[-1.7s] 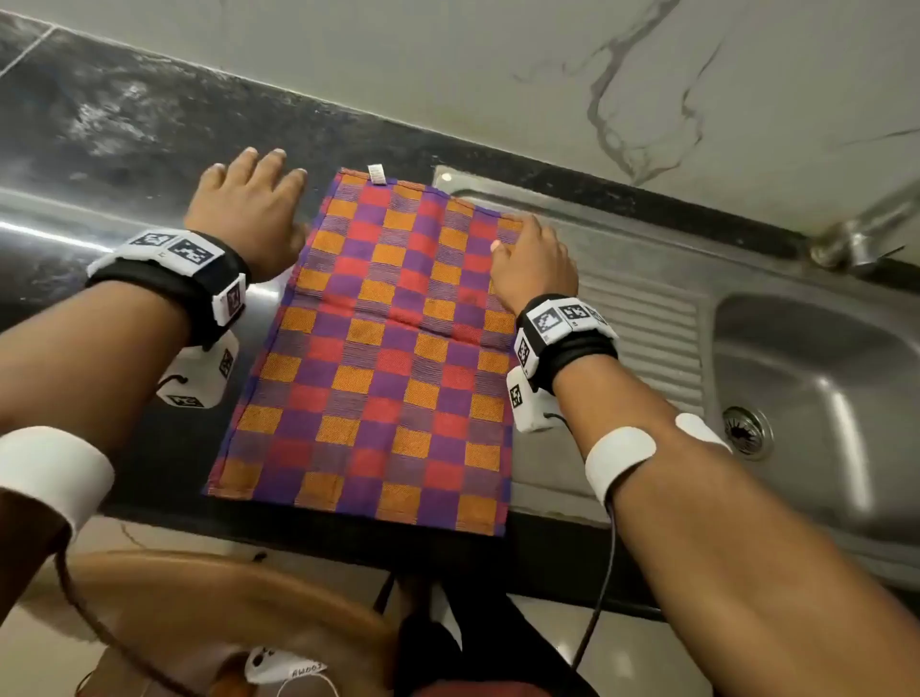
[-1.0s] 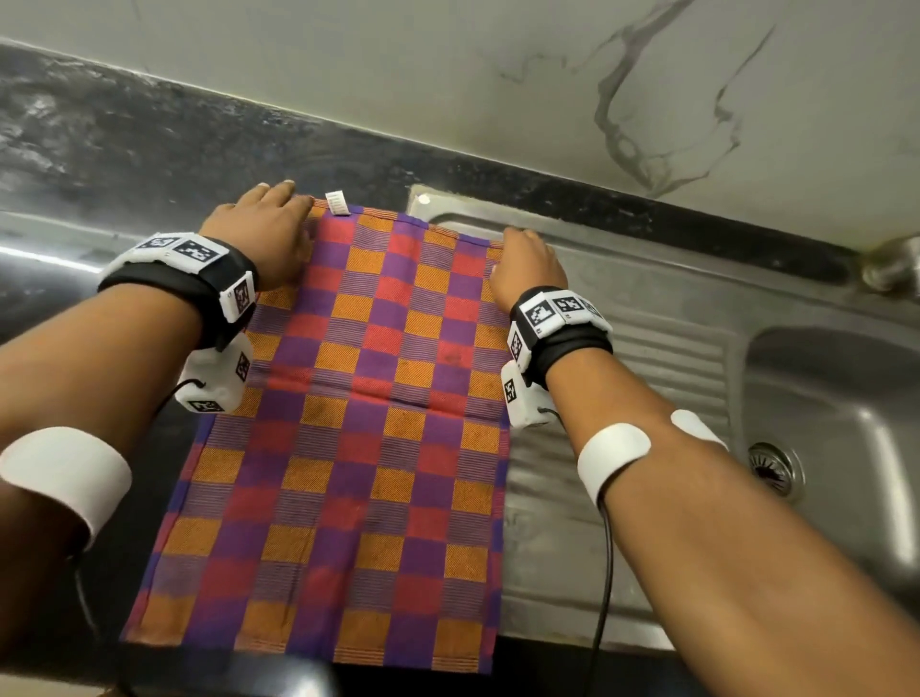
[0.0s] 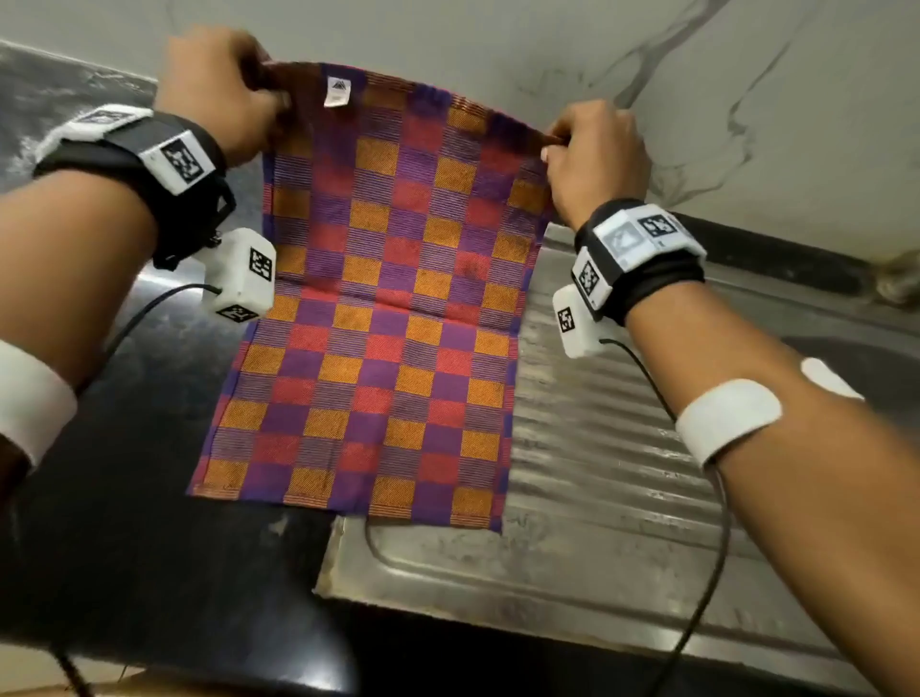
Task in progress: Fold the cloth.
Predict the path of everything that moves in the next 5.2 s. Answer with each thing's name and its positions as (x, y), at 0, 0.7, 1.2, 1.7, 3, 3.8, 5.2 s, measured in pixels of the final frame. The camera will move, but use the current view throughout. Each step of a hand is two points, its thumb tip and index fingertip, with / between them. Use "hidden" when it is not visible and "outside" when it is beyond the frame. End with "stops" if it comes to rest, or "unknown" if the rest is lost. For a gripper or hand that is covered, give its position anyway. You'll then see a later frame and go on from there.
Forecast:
purple, orange and pink checkered cloth: (385, 302) (357, 431) (357, 428) (372, 408) (462, 421) (521, 498) (725, 559)
left hand: (281, 100)/(269, 88) (184, 405)/(195, 397) (189, 452)/(191, 445) (260, 446)/(241, 445) (424, 405)/(418, 406) (460, 429)/(467, 423) (749, 523)/(743, 527)
right hand: (552, 144)/(556, 135) (506, 457)/(497, 446) (493, 519)/(481, 513) (401, 471)/(407, 459) (488, 430)/(506, 423) (625, 493)/(615, 508) (725, 590)/(750, 516)

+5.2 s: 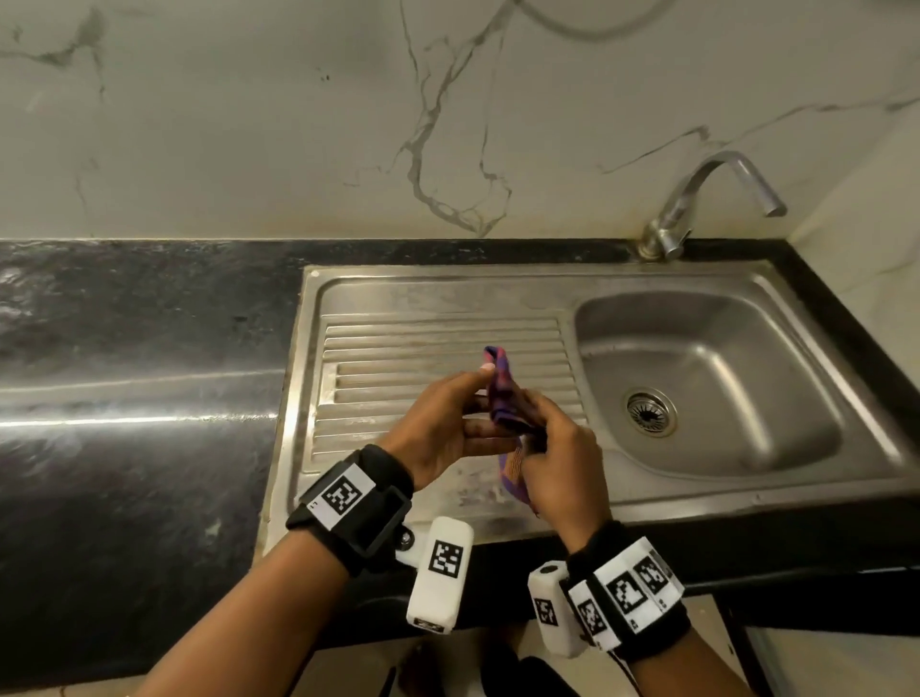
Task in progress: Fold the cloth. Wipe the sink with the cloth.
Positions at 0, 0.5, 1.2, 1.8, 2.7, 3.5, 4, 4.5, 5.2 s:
purple, orange and pink checkered cloth: (509, 410) (638, 376) (536, 278) (447, 309) (486, 302) (450, 288) (456, 288) (456, 299) (328, 275)
left hand: (497, 372)/(512, 386) (567, 382)/(565, 377) (386, 323)/(377, 317) (315, 311)/(310, 310) (297, 337)/(314, 287) (299, 345)/(310, 294) (302, 347)/(308, 301) (301, 344)/(306, 291) (300, 344)/(296, 296)
right hand: (523, 435)/(519, 381) (646, 368)/(639, 365) (554, 289)/(551, 280) (449, 328)/(426, 304) (481, 322)/(467, 296) (444, 309)/(430, 283) (439, 300)/(442, 279) (444, 318)/(440, 291) (319, 298)/(301, 272)

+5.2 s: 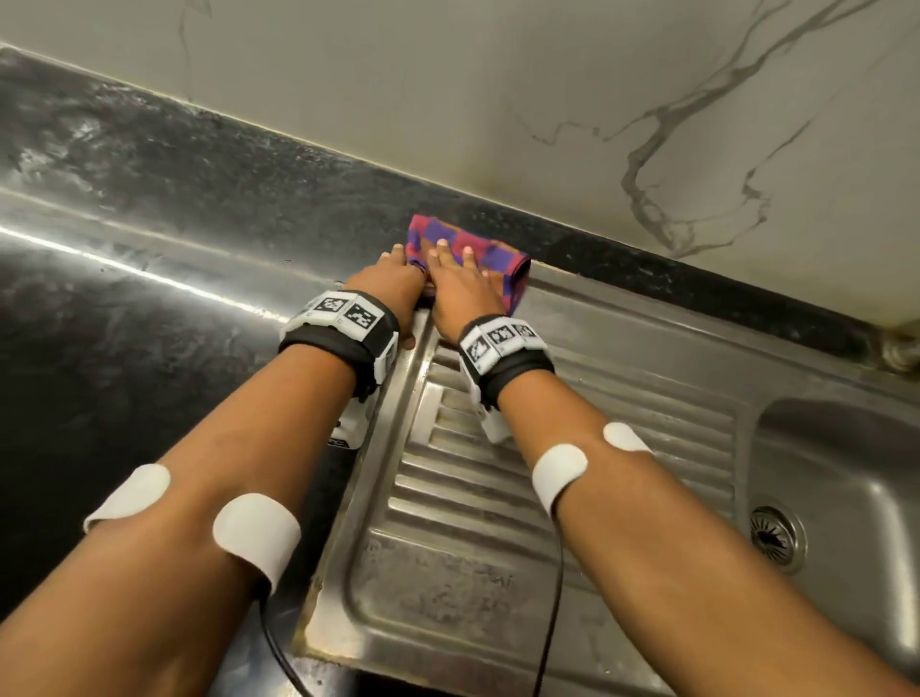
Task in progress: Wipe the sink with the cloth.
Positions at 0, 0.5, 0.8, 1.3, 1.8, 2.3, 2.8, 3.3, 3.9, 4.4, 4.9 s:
purple, orange and pink checkered cloth: (466, 260) (453, 278) (433, 348) (451, 325) (416, 423) (384, 519) (398, 503) (444, 650) (443, 671) outside (518, 641)
left hand: (406, 348)/(417, 274) (358, 403)/(378, 285) (359, 399)/(382, 291) (355, 406)/(391, 285) (342, 420)/(385, 317) (327, 444)/(392, 319) (352, 442)/(393, 362) (352, 481)/(361, 433) (322, 617)/(361, 459) (323, 628)/(362, 457) (325, 625)/(364, 455)
right hand: (446, 290)/(433, 243) (434, 306)/(429, 257) (424, 380)/(406, 323) (416, 348)/(413, 301) (391, 445)/(387, 395) (355, 558)/(346, 502) (373, 538)/(361, 493) outside/(397, 650) outside/(405, 648) outside (507, 693)/(481, 618)

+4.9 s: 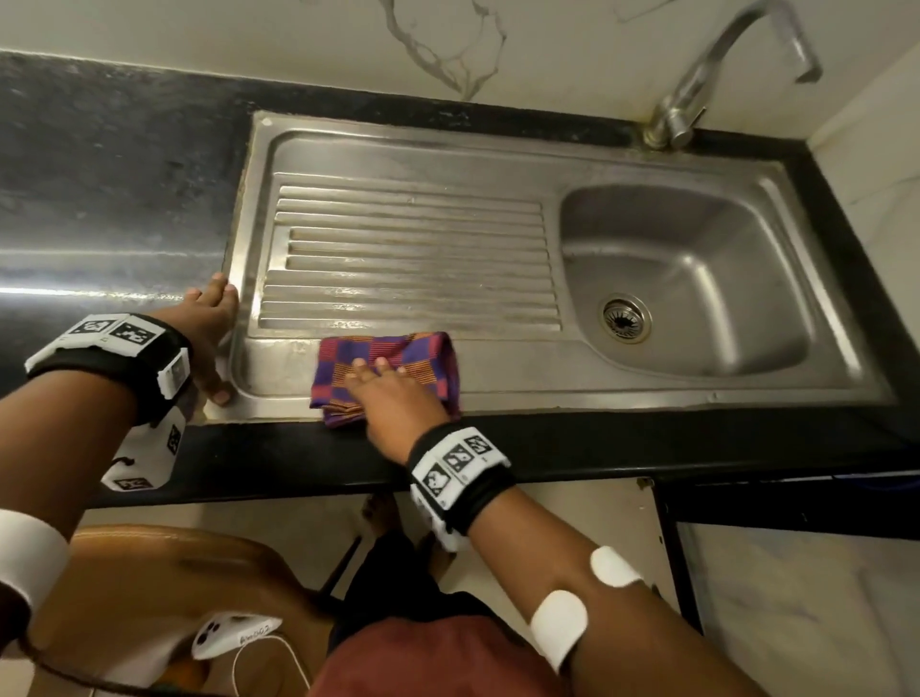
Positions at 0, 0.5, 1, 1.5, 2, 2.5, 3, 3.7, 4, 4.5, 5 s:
purple, orange and pink checkered cloth: (387, 374) (557, 362) (290, 345) (302, 372) (300, 339) (585, 347) (365, 344) (576, 320) (535, 325) (291, 308) (294, 311)
left hand: (223, 407)/(227, 281) (221, 406)/(230, 282) (215, 387)/(225, 277) (215, 402)/(228, 279) (221, 405)/(226, 282) (220, 407)/(228, 280) (220, 406)/(229, 282) (221, 404)/(230, 283) (220, 402)/(232, 280) (215, 406)/(222, 280) (224, 387)/(217, 278)
right hand: (384, 407)/(355, 370) (540, 392)/(529, 346) (257, 367)/(245, 351) (289, 404)/(254, 373) (282, 355)/(269, 333) (583, 376)/(552, 336) (350, 361)/(333, 343) (575, 342)/(542, 309) (528, 345)/(496, 314) (260, 326)/(250, 310) (259, 336)/(248, 308)

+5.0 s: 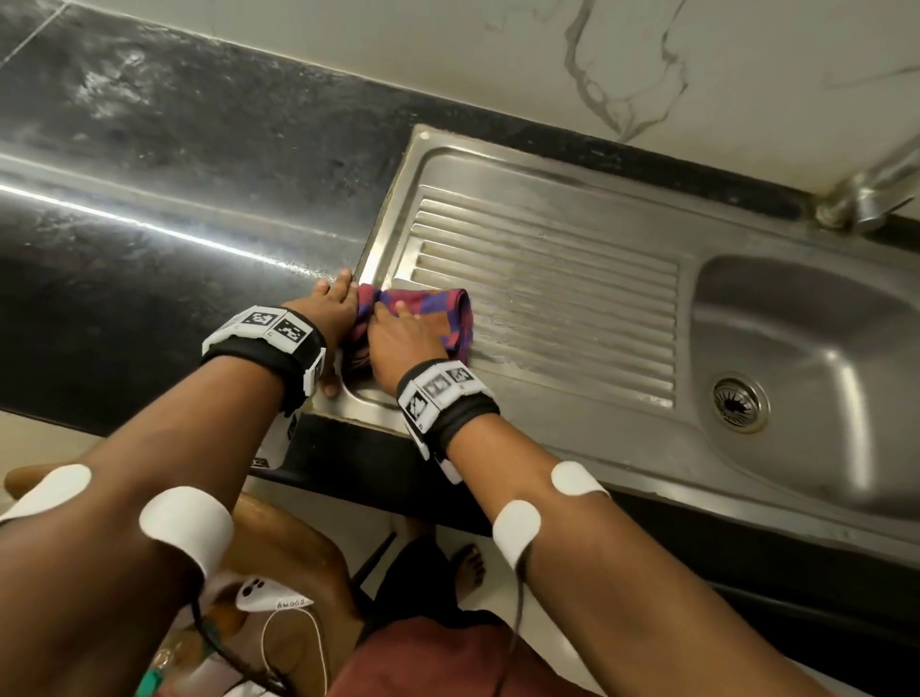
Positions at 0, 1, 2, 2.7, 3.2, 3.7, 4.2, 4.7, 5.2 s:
purple, orange and pink checkered cloth: (411, 325) (422, 303) (449, 198) (428, 284) (447, 211) (517, 225) (678, 261) (599, 238) (452, 215)
left hand: (334, 382)/(351, 278) (333, 376)/(359, 262) (337, 368)/(363, 256) (352, 302)/(369, 252) (336, 342)/(362, 258) (337, 364)/(363, 254) (340, 366)/(365, 255) (340, 366)/(365, 255) (337, 335)/(364, 250)
right hand: (376, 342)/(370, 312) (395, 325)/(387, 290) (420, 205)/(419, 201) (397, 306)/(385, 273) (423, 224)/(416, 210) (502, 230)/(488, 227) (671, 275)/(664, 269) (576, 246)/(556, 240) (430, 222)/(418, 220)

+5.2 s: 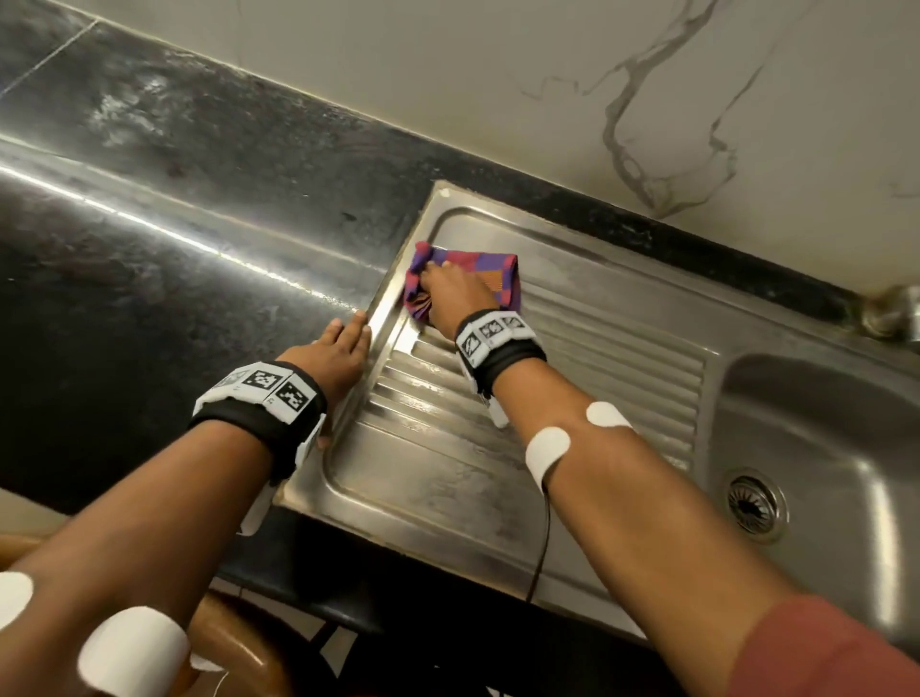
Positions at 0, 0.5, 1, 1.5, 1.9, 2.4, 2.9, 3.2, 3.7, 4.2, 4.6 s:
purple, orange and pink checkered cloth: (463, 286) (611, 343) (725, 408) (556, 339) (450, 302) (519, 338) (720, 423) (717, 449) (646, 417) (438, 332) (457, 363)
left hand: (322, 415)/(363, 320) (322, 448)/(364, 321) (323, 450)/(366, 320) (321, 449)/(368, 322) (318, 445)/(363, 322) (319, 452)/(365, 319) stops
right hand: (438, 292)/(427, 285) (594, 345)/(563, 334) (705, 423)/(676, 390) (536, 350)/(508, 330) (419, 320)/(407, 312) (488, 346)/(463, 344) (692, 433)/(666, 400) (701, 470)/(671, 422) (626, 431)/(593, 391) (411, 353)/(398, 335) (442, 381)/(409, 357)

